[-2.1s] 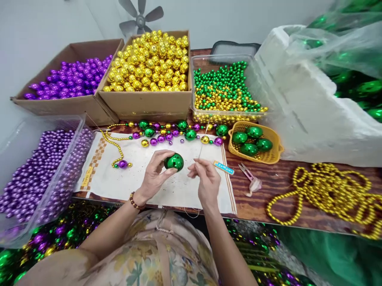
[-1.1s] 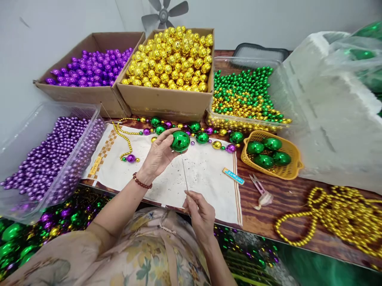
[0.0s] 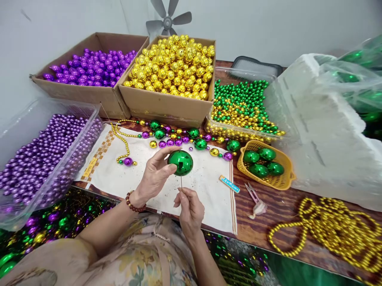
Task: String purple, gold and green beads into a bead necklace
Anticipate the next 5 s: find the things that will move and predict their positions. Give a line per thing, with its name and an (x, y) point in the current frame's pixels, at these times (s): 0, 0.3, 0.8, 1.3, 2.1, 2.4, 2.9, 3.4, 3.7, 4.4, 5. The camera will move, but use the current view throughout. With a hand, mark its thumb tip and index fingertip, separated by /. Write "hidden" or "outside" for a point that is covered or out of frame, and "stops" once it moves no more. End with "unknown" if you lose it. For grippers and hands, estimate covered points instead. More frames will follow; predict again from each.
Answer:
large green bead: (181, 163) (179, 161) (174, 152) (179, 158) (175, 154) (174, 152) (176, 159) (173, 153) (177, 160) (175, 163) (169, 156)
long threaded needle: (181, 183) (180, 182) (176, 179) (179, 180) (174, 175) (175, 176) (174, 178) (174, 178) (176, 180) (175, 182) (170, 183)
left hand: (176, 165)/(178, 149) (173, 164)/(175, 147) (168, 148)/(173, 138) (175, 158)/(177, 145) (169, 152)/(173, 141) (167, 150)/(170, 138) (176, 163)/(176, 148) (170, 149)/(174, 141) (176, 161)/(178, 148) (172, 166)/(174, 149) (166, 158)/(167, 145)
right hand: (182, 193)/(176, 190) (181, 192)/(176, 189) (177, 199)/(173, 195) (179, 191)/(174, 187) (173, 190)/(169, 185) (176, 193)/(173, 192) (175, 189)/(171, 188) (175, 197)/(171, 196) (177, 190)/(173, 190) (176, 193)/(172, 192) (171, 201)/(167, 201)

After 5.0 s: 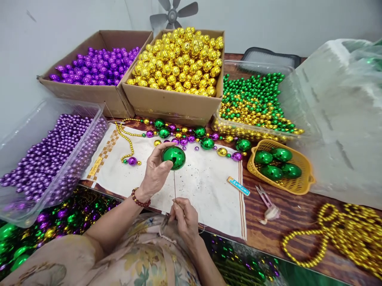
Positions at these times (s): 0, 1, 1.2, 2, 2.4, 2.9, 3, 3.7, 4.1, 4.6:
large green bead: (174, 158) (181, 159) (187, 145) (200, 162) (204, 168) stops
large green bead: (282, 155) (282, 155) (282, 155) (312, 161) (330, 165) (265, 209) (241, 200) (199, 185) (193, 180) (184, 165)
long threaded needle: (175, 184) (181, 181) (199, 187) (239, 204) (241, 205) (263, 196) (246, 190) (222, 171) (208, 167) (193, 178)
left hand: (170, 160)/(172, 145) (180, 160)/(180, 145) (192, 152)/(188, 139) (292, 161)/(301, 157) (310, 170)/(320, 156) (229, 197)/(238, 184) (219, 199)/(222, 179) (189, 184)/(195, 170) (192, 186)/(191, 167) (181, 170)/(181, 153)
right hand: (176, 203)/(172, 203) (183, 198)/(179, 197) (201, 208)/(197, 207) (233, 220)/(225, 216) (235, 221)/(226, 217) (244, 212)/(240, 210) (228, 204)/(223, 203) (208, 191)/(206, 192) (196, 190)/(193, 189) (193, 201)/(190, 200)

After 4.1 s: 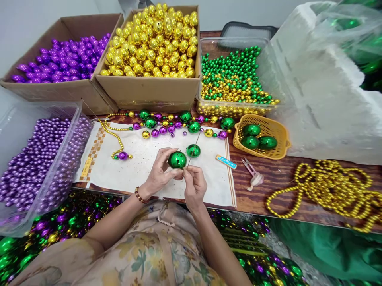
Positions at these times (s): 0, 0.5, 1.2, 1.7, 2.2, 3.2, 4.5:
large green bead: (177, 160) (164, 147) (153, 136) (156, 138) (162, 146) (154, 142) (182, 163)
long threaded needle: (194, 149) (183, 161) (174, 166) (174, 166) (178, 170) (175, 169) (185, 149)
left hand: (180, 168)/(178, 151) (168, 154)/(166, 139) (157, 137)/(160, 127) (160, 138)/(163, 128) (169, 157)/(171, 138) (165, 157)/(164, 136) (173, 143)/(175, 138)
right hand: (185, 171)/(183, 171) (185, 182)/(182, 182) (180, 186)/(176, 187) (179, 185)/(175, 186) (179, 181)/(175, 181) (177, 179)/(172, 180) (185, 173)/(184, 177)

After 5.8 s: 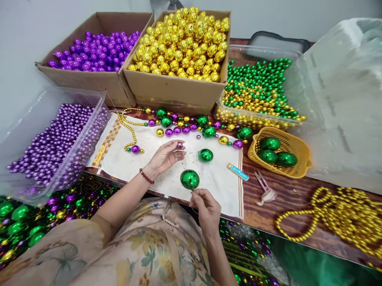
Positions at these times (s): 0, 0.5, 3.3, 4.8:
large green bead: (190, 180) (189, 178) (147, 155) (147, 155)
long threaded needle: (186, 164) (185, 165) hidden (212, 167)
small purple bead: (180, 145) (180, 146) (159, 157) (159, 157)
medium gold bead: (160, 133) (160, 133) (161, 131) (202, 154)
left hand: (179, 143)/(183, 142) (181, 144)/(183, 143) (162, 134)/(159, 127) (199, 156)/(203, 147)
right hand: (193, 192)/(192, 197) (193, 190)/(192, 196) (250, 199)/(252, 195) (208, 184)/(206, 180)

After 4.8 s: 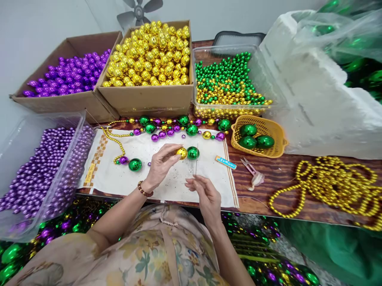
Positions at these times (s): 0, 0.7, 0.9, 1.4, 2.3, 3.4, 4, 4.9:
long threaded needle: (196, 164) (182, 169) (182, 169) (185, 171) (182, 170) (180, 170) (180, 171) (177, 171)
medium gold bead: (181, 153) (174, 144) (175, 145) (181, 153) (176, 151) (170, 146) (171, 153) (168, 150)
left hand: (180, 157)/(182, 147) (170, 141)/(176, 137) (172, 142)/(177, 137) (179, 154)/(182, 145) (173, 151)/(176, 143) (168, 145)/(171, 139) (174, 155)/(175, 144) (169, 152)/(173, 142)
right hand: (195, 181)/(194, 178) (186, 191)/(183, 190) (185, 190)/(182, 189) (186, 186)/(182, 185) (183, 185)/(179, 183) (183, 189)/(179, 188) (182, 186)/(178, 185) (180, 185)/(176, 185)

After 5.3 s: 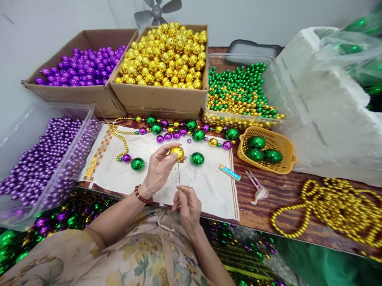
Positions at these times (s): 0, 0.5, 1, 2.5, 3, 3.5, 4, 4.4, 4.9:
long threaded needle: (179, 174) (178, 175) (178, 173) (180, 176) (198, 173) (199, 175) (199, 175) (201, 175) (208, 148)
medium gold bead: (177, 153) (176, 153) (175, 148) (184, 157) (184, 145) stops
medium gold bead: hidden hidden hidden hidden hidden hidden hidden (160, 58) (195, 161)
left hand: (178, 153)/(179, 145) (178, 153)/(179, 146) (176, 148)/(176, 141) (184, 158)/(184, 150) (184, 146)/(184, 143) (167, 97)/(166, 91) (158, 68)/(155, 66) (164, 62)/(162, 59) (198, 165)/(198, 152)
right hand: (180, 191)/(175, 190) (178, 192)/(174, 192) (178, 194)/(175, 193) (179, 190)/(175, 189) (198, 192)/(194, 192) (201, 192)/(196, 192) (202, 191)/(196, 191) (203, 192)/(197, 191) (204, 170)/(200, 171)

